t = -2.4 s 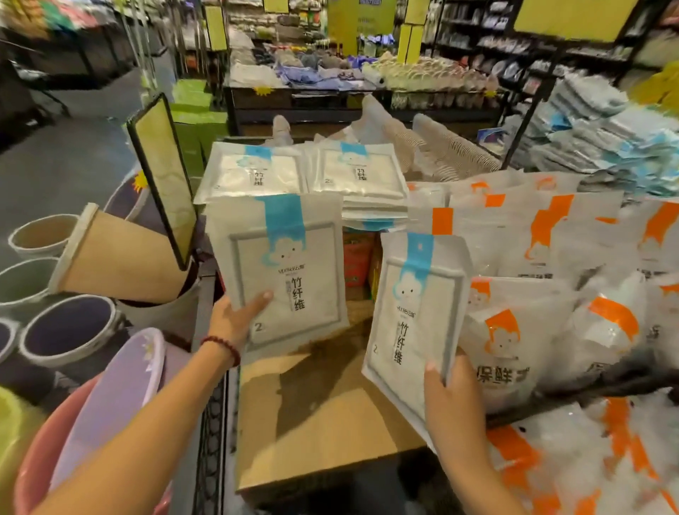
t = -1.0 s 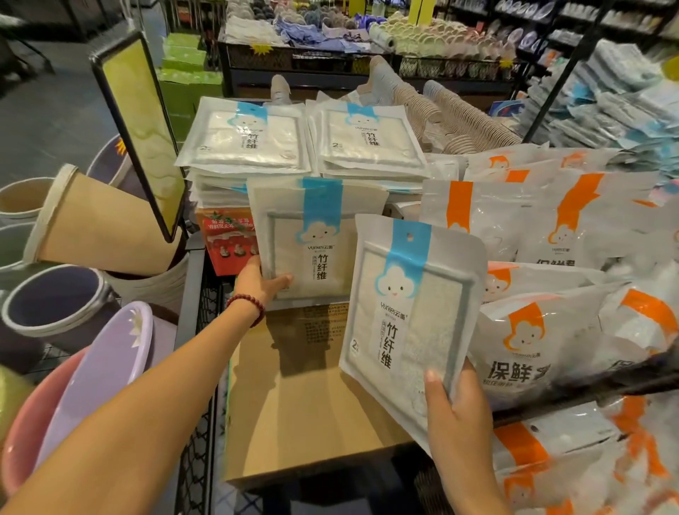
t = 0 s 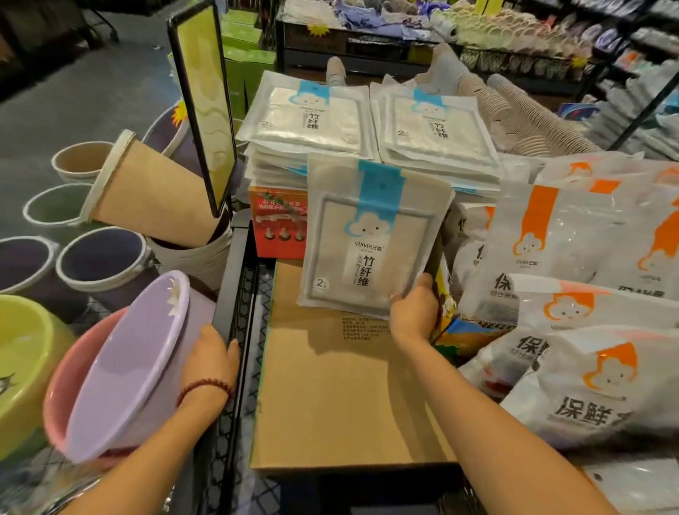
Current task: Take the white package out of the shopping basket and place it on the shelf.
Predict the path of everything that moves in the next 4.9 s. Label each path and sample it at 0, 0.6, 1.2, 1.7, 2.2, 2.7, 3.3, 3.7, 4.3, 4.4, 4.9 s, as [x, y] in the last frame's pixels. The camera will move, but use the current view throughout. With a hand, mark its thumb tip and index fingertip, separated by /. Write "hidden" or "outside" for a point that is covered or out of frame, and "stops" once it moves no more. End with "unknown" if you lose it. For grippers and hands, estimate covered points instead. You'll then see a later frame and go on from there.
left hand: [233, 337]/[217, 342] [237, 381]/[222, 348] outside unknown
right hand: [401, 290]/[414, 284] [387, 345]/[393, 324] outside unknown

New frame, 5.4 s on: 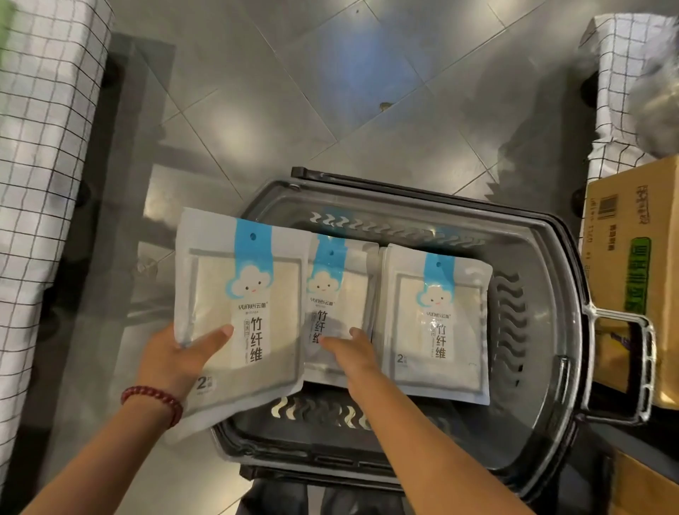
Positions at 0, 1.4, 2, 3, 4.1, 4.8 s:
white package with blue label: [337, 306] [317, 312] [342, 309] hidden hidden hidden
left hand: [231, 326]/[220, 320] [290, 327]/[280, 308] [304, 315]/[295, 299] unknown
right hand: [324, 339]/[337, 331] [347, 322]/[353, 307] [448, 345]/[472, 339] unknown

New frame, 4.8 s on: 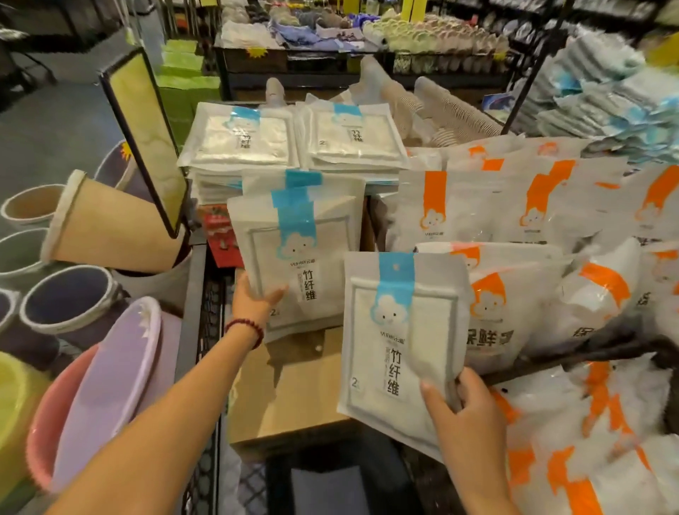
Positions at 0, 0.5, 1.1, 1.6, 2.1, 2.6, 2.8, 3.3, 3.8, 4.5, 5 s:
white package with blue label: [403, 350] [396, 345] [330, 276] [315, 264] [313, 264] [313, 254] [324, 246] [324, 246] hidden hidden hidden
white package with blue label: [299, 263] [308, 247] hidden hidden hidden hidden hidden hidden hidden hidden hidden
left hand: [287, 286]/[266, 270] [288, 284]/[265, 259] [221, 357]/[174, 345] [201, 380]/[187, 373] [202, 381]/[188, 371] [206, 378]/[190, 370] [210, 395]/[196, 380] outside unknown
right hand: [420, 382]/[431, 386] [414, 382]/[426, 385] [354, 306]/[362, 292] [337, 289]/[354, 279] [318, 343]/[310, 324] [322, 332]/[316, 313] [328, 360]/[323, 337] outside unknown

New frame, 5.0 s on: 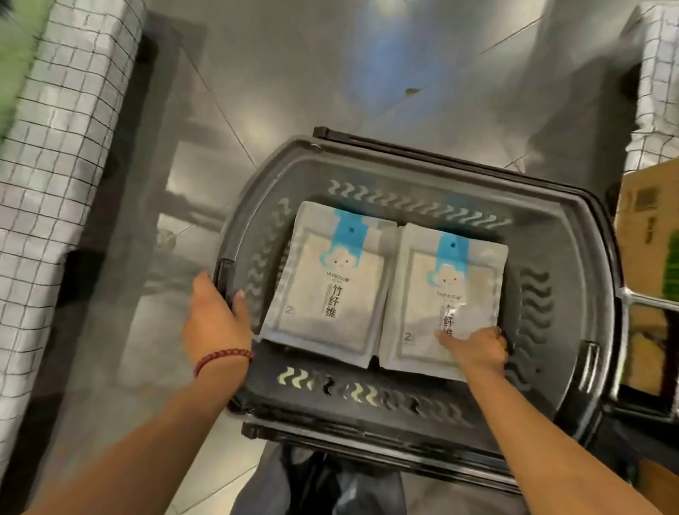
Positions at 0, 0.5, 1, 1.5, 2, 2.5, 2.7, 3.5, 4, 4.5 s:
white package with blue label: [445, 301] [389, 294] [309, 291] [314, 287] hidden hidden hidden hidden hidden hidden
white package with blue label: hidden [489, 283] [489, 283] [477, 271] [428, 246] [372, 266] [372, 267] hidden hidden hidden
white package with blue label: hidden hidden hidden hidden [459, 296] [459, 296] [449, 299] [378, 282] [349, 287] [383, 297]
white package with blue label: hidden hidden hidden hidden hidden hidden hidden [451, 296] [451, 296] [477, 313]
left hand: [235, 287]/[211, 281] [287, 308]/[248, 259] [305, 295]/[297, 286] [309, 292]/[302, 284] [344, 287]/[334, 278] [320, 294]/[312, 284] [319, 297]/[313, 286] [339, 299]/[326, 283] [315, 300]/[305, 286] [340, 305]/[329, 283]
right hand: [434, 332]/[494, 332] [414, 320]/[432, 321] [452, 323]/[495, 323] [456, 330]/[466, 327] [390, 312]/[397, 304] [431, 333]/[490, 334] [434, 335]/[475, 335] [383, 312]/[389, 309] [438, 330]/[483, 333] [491, 367]/[507, 363]

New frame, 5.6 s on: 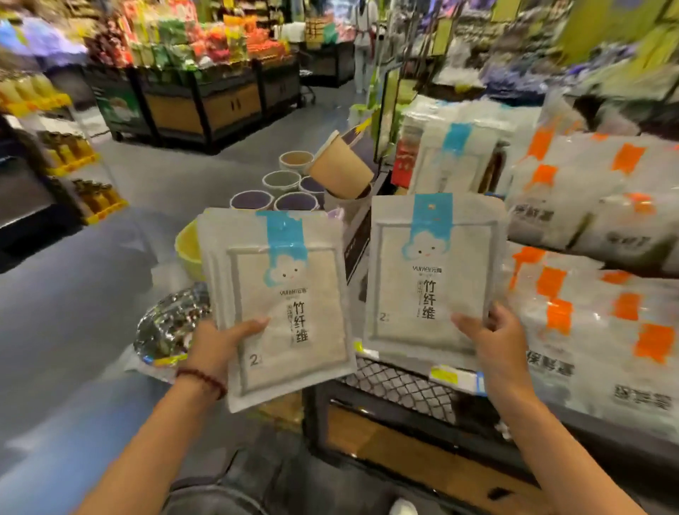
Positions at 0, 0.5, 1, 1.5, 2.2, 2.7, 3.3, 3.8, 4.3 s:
white package with blue label: [289, 308] [453, 163] [467, 155] [464, 177] [467, 172] [461, 171] hidden hidden hidden
white package with blue label: [433, 280] [563, 170] [538, 154] [533, 160] [534, 158] [525, 146] [469, 174] stops
left hand: [267, 323]/[261, 307] [428, 180]/[424, 170] [449, 169]/[445, 159] [447, 197]/[436, 176] [446, 199]/[435, 174] [435, 189]/[420, 172] [386, 206]/[380, 202] stops
right hand: [451, 310]/[458, 298] [567, 200]/[568, 205] [543, 184]/[544, 184] [540, 189]/[542, 189] [539, 189]/[539, 190] [526, 179]/[528, 173] [479, 194]/[489, 195] [450, 212]/[451, 207] [452, 207]/[451, 201]

